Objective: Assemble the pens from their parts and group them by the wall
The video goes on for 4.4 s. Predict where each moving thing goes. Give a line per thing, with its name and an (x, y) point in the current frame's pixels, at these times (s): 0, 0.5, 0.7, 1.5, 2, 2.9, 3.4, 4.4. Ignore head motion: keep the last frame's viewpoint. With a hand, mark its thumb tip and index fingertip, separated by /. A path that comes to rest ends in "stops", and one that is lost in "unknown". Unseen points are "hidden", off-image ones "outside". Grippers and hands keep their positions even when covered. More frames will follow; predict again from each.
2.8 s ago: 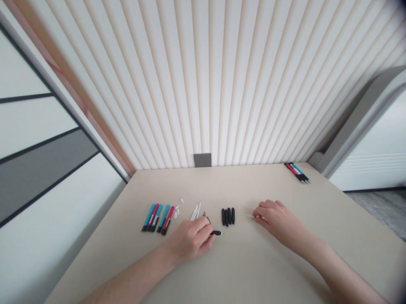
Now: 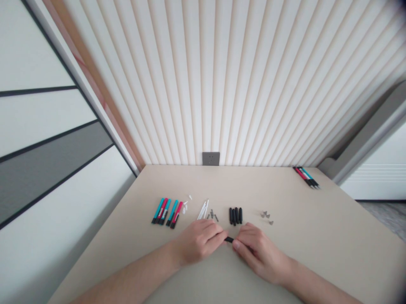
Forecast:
black pen grip with white refill: (229, 240) (230, 237) (230, 235) (230, 228) (227, 238) stops
red pen barrel: (177, 215) (177, 215) (177, 215) (177, 215) (181, 208) (180, 206) (175, 202) (208, 234)
small white plastic pen insert: (190, 197) (190, 197) (190, 197) (190, 197) (190, 197) (190, 198) (197, 208) (216, 236)
left hand: (224, 240)/(228, 235) (224, 238)/(228, 232) (226, 242)/(229, 231) (180, 206)/(178, 208) (181, 210)/(185, 206) (179, 207)/(183, 203) (178, 200)/(184, 196) (204, 236)/(214, 233)
right hand: (234, 243)/(240, 257) (233, 242)/(226, 242) (234, 239)/(227, 240) (236, 234)/(232, 235) (237, 239)/(230, 239) (194, 201)/(194, 203) (196, 200)/(194, 201) (219, 239)/(217, 240)

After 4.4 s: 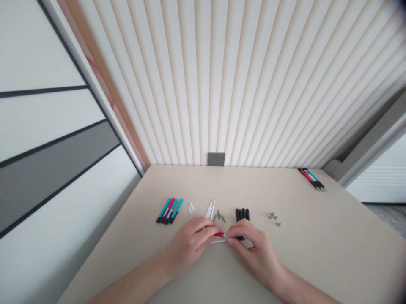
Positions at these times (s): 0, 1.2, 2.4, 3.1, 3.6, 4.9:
black pen grip with white refill: (239, 239) (244, 229) (235, 228) (238, 225) (238, 227) (247, 221)
red pen barrel: (218, 235) (213, 226) (231, 226) (228, 224) (227, 224) (227, 214)
left hand: (213, 236)/(223, 233) (209, 230)/(216, 226) (222, 228)/(228, 226) (220, 228)/(226, 226) (220, 229)/(225, 226) (213, 218)/(214, 215)
right hand: (229, 240)/(227, 241) (248, 235)/(241, 231) (239, 226)/(232, 229) (244, 231)/(238, 225) (247, 232)/(240, 225) (255, 219)/(252, 231)

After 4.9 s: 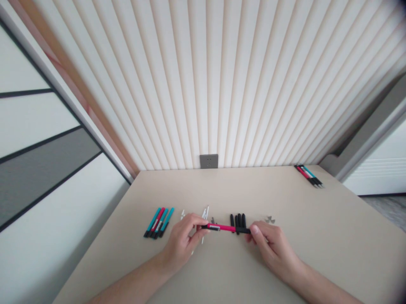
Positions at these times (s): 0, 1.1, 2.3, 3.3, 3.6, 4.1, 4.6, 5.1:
black pen grip with white refill: (242, 231) (241, 229) (243, 227) (241, 229) (240, 224) (304, 183) (305, 184) (307, 182)
red pen barrel: (219, 227) (219, 231) (218, 228) (216, 225) (216, 219) (288, 173) (294, 174) (298, 171)
left hand: (206, 230)/(206, 226) (200, 233)/(213, 227) (198, 229)/(207, 224) (197, 222)/(207, 220) (199, 219)/(209, 212) (204, 224)/(210, 226) (206, 226)/(211, 232) (205, 228)/(211, 233)
right hand: (251, 228)/(248, 242) (248, 227)/(243, 229) (247, 228)/(243, 225) (246, 232)/(243, 229) (246, 228)/(239, 221) (298, 184)/(297, 183) (309, 189)/(310, 189) (311, 186)/(310, 190)

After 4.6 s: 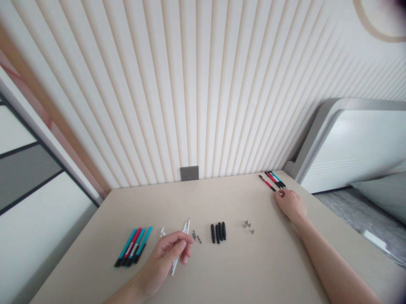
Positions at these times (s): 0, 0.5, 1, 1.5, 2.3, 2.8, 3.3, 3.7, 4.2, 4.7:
left hand: (186, 242)/(192, 248) (186, 244)/(192, 249) (186, 244)/(192, 250) (186, 245)/(191, 252) (177, 265)/(186, 259) (184, 280)/(187, 266) (184, 276)/(189, 261) (183, 271)/(185, 262) (160, 238)/(159, 239) (153, 238)/(151, 237)
right hand: (277, 194)/(278, 194) (279, 191)/(279, 194) (279, 190)/(281, 193) (281, 192)/(282, 194) (248, 208)/(249, 215) (225, 247)/(217, 236) (224, 248)/(217, 237) (225, 248)/(217, 239) (225, 248)/(217, 239) (225, 250)/(215, 233)

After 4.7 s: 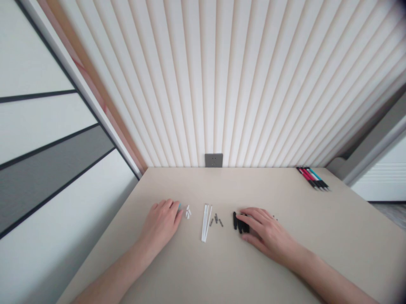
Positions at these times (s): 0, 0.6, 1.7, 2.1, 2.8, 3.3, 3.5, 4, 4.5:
turquoise pen barrel: hidden (184, 204) (227, 246) (232, 227) (233, 227) (232, 228) (232, 228) (236, 223) (246, 247)
small white plastic pen insert: hidden hidden hidden hidden hidden hidden (187, 211) (186, 211) (216, 237)
left hand: (180, 210)/(178, 209) (181, 208)/(184, 203) (215, 249)/(222, 246) (208, 238)/(214, 228) (186, 213)/(188, 212) (185, 214)/(189, 211) (184, 214)/(188, 217) (181, 214)/(184, 218) (209, 238)/(215, 239)
right hand: (246, 236)/(237, 218) (245, 238)/(236, 224) (237, 252)/(229, 245) (247, 231)/(240, 224) (246, 232)/(239, 226) (246, 233)/(238, 227) (246, 234)/(238, 227) (248, 226)/(243, 222) (243, 239)/(235, 231)

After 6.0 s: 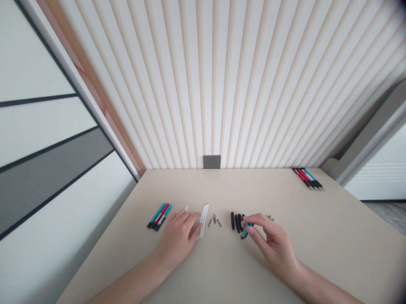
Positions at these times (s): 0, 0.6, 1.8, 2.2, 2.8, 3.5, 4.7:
turquoise pen barrel: (246, 231) (241, 240) (230, 229) (226, 238) (214, 224) (212, 222) (215, 232)
white ink refill: (202, 217) (198, 212) (199, 218) (226, 252) (220, 243) (233, 220) (239, 233)
left hand: (199, 224)/(202, 219) (189, 226)/(196, 225) (190, 222)/(193, 226) (212, 244)/(214, 249) (207, 237)/(211, 242) (205, 233)/(209, 239) (209, 236)/(211, 232)
right hand: (249, 230)/(243, 223) (244, 243)/(235, 237) (240, 227)/(234, 222) (232, 238)/(227, 234) (232, 246)/(225, 238) (251, 215)/(248, 215) (238, 241)/(234, 240)

